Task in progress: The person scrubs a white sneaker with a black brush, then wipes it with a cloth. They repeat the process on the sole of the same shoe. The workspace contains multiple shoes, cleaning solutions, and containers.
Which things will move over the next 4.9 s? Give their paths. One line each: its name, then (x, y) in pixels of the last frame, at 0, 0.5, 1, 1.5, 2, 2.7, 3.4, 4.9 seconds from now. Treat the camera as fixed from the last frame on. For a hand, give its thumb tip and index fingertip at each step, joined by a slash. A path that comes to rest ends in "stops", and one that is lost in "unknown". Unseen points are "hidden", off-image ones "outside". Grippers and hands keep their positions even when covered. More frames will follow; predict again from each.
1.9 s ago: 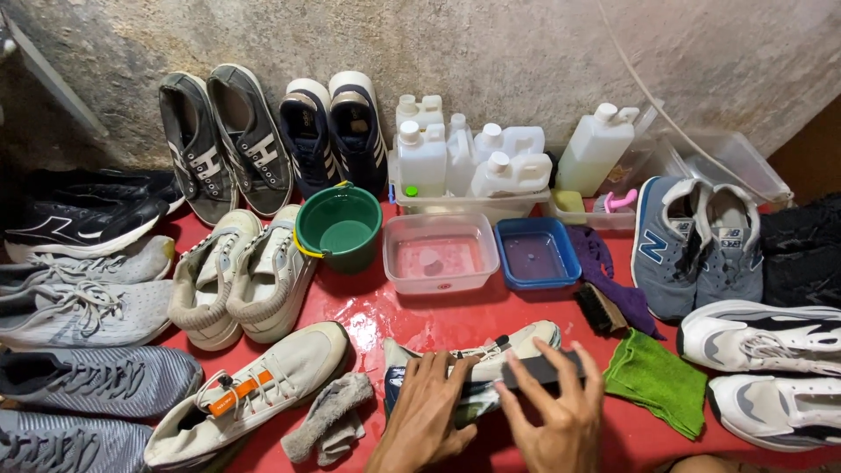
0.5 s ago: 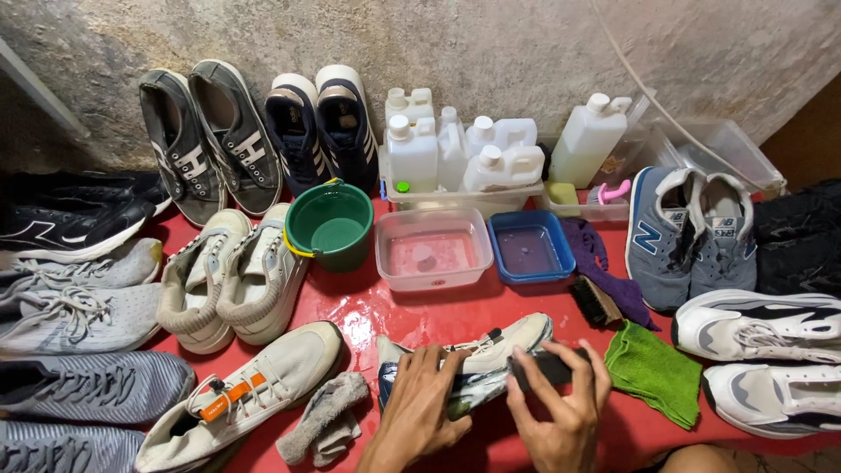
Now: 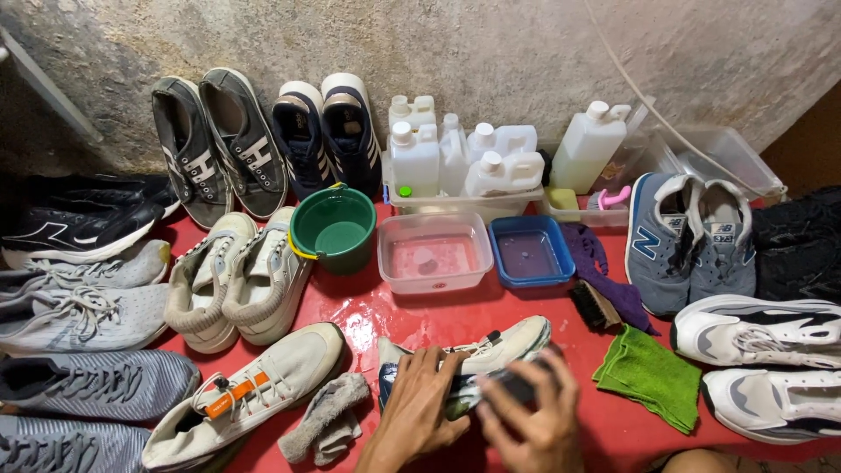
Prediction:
black scrub brush: (518, 385) (522, 386) (550, 378) (515, 397) (563, 345) (555, 350) (530, 372) (542, 376)
right hand: (484, 401)/(480, 382) (486, 400)/(481, 378) (518, 382)/(519, 355) (481, 428)/(474, 412) (562, 347)/(555, 313) (558, 364)/(541, 328) (504, 399)/(506, 366) (508, 388)/(513, 372)

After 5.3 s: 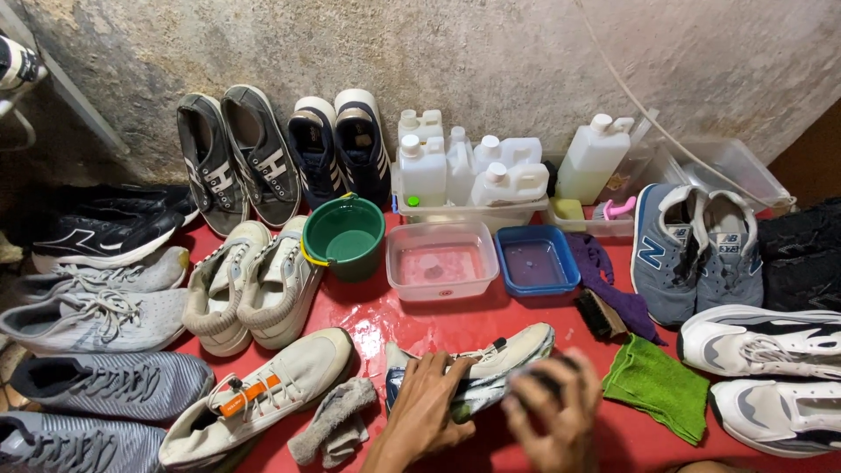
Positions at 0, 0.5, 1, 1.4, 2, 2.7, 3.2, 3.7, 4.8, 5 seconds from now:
white sneaker with navy heel and green sole: (473, 373) (474, 375) (473, 373) (477, 374) (476, 375) (475, 379) (463, 369) (438, 371) (449, 364) (458, 356)
black scrub brush: (545, 378) (543, 372) (538, 372) (570, 334) (570, 334) (560, 361) (576, 327) (564, 349) stops
grey cloth: (332, 422) (332, 422) (332, 422) (332, 422) (332, 422) (332, 422) (332, 422) (332, 422) (537, 437) (578, 443)
left hand: (469, 428)/(472, 362) (473, 433)/(475, 367) (471, 429)/(475, 363) (473, 427)/(478, 363) (471, 433)/(476, 366) (475, 437)/(473, 370) (498, 429)/(472, 348) (394, 391)/(383, 370) (497, 461)/(468, 406) (453, 418)/(409, 335)
right hand: (508, 398)/(512, 382) (511, 383)/(512, 357) (512, 403)/(504, 373) (567, 343)/(556, 311) (565, 351)/(552, 321) (558, 382)/(541, 344) (555, 336)/(566, 309) (560, 363)/(563, 334) (548, 461)/(539, 423) (575, 454)/(576, 413)

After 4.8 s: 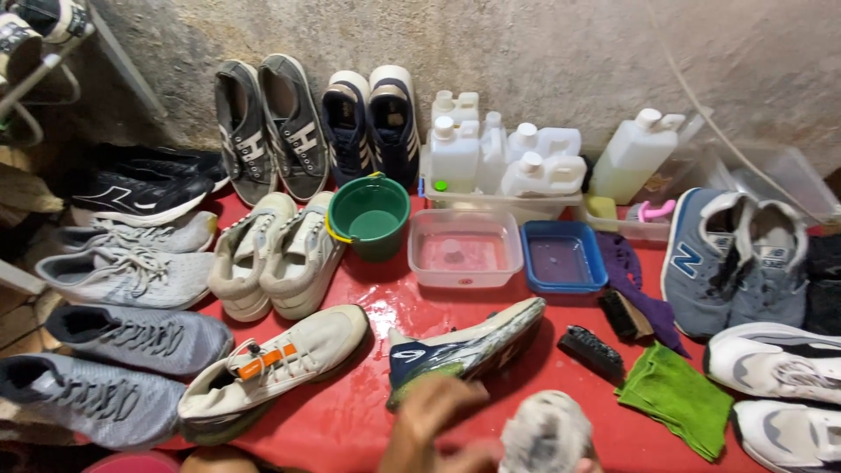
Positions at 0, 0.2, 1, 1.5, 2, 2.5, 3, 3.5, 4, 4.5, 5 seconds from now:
white sneaker with navy heel and green sole: (467, 352) (475, 345) (478, 370) (479, 373) (472, 377) (470, 375) (467, 361) (461, 357) stops
grey cloth: (545, 434) (589, 445) (581, 336) (543, 373) (538, 381) (519, 382) (595, 376) (552, 404) (483, 395) (471, 437) (506, 364)
left hand: (508, 453)/(483, 395) (463, 405)/(426, 319) (439, 429)/(448, 349) (435, 429)/(449, 354) (439, 436)/(449, 358) (440, 436)/(446, 359) (444, 406)/(439, 333) (546, 448)/(519, 409) (469, 384)/(451, 373) (488, 418)/(501, 387) (445, 343)/(433, 328)
right hand: (554, 459)/(548, 420) (583, 455)/(588, 415) (596, 363)/(572, 318) (574, 411)/(530, 361) (567, 420)/(534, 366) (546, 404)/(539, 367) (622, 381)/(615, 376) (578, 399)/(573, 397) (527, 385)/(526, 394) (512, 403)/(491, 345) (595, 340)/(589, 350)

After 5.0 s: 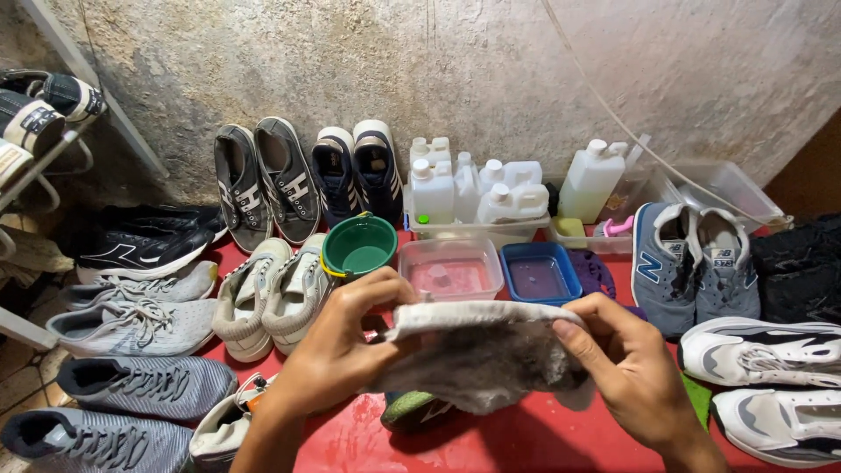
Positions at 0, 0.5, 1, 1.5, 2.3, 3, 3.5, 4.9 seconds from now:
white sneaker with navy heel and green sole: (420, 410) (420, 410) (420, 410) (420, 410) (420, 410) (460, 367) (455, 355) (447, 357)
grey cloth: (484, 352) (446, 375) (509, 381) (528, 391) (525, 421) (519, 354) (508, 383) (503, 404)
left hand: (432, 338)/(421, 328) (426, 331)/(432, 313) (424, 395)/(478, 374) (445, 410)/(434, 346) (533, 419)/(546, 420) (454, 424)/(440, 359) (454, 441)/(445, 366) (441, 448)/(446, 375)
right hand: (559, 330)/(556, 339) (482, 398)/(475, 329) (541, 353)/(537, 363) (602, 429)/(612, 345) (533, 431)/(525, 421) (531, 402)/(491, 361) (483, 458)/(467, 403) (501, 454)/(462, 413)

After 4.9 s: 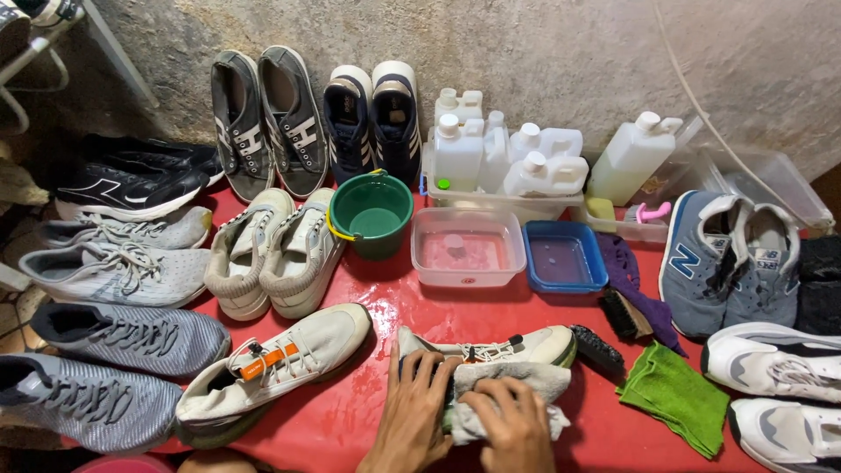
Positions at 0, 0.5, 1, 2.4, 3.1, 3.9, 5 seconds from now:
white sneaker with navy heel and green sole: (481, 359) (485, 361) (479, 376) (479, 374) (480, 376) (474, 372) (482, 376)
grey cloth: (513, 393) (501, 402) (531, 392) (549, 357) (525, 398) (524, 392) (552, 375)
left hand: (444, 434)/(458, 361) (459, 441)/(458, 351) (455, 443)/(439, 340) (456, 427)/(462, 348) (450, 454)/(462, 363) (448, 444)/(458, 356) (444, 442)/(457, 359)
right hand: (504, 443)/(468, 399) (499, 456)/(460, 403) (528, 449)/(499, 395) (554, 403)/(531, 358) (512, 448)/(486, 403) (516, 446)/(484, 406) (569, 424)/(548, 380)

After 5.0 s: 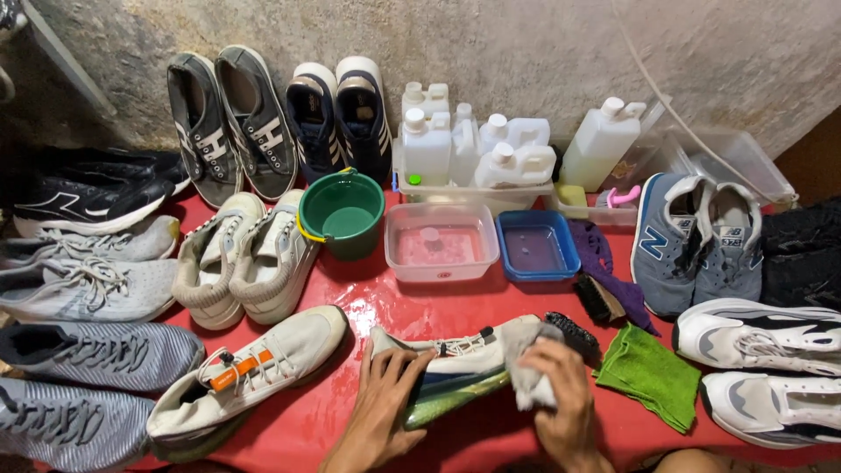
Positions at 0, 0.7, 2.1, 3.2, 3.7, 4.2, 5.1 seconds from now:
white sneaker with navy heel and green sole: (457, 368) (456, 359) (439, 387) (480, 400) (453, 399) (433, 397) (452, 391)
grey cloth: (530, 361) (463, 394) (487, 321) (373, 316) stops
left hand: (425, 435)/(434, 352) (444, 441)/(434, 351) (442, 445)/(430, 367) (473, 403)/(449, 403) unknown
right hand: (546, 408)/(524, 367) (451, 427)/(434, 398) (498, 346)/(467, 307) (540, 470)/(530, 451) unknown

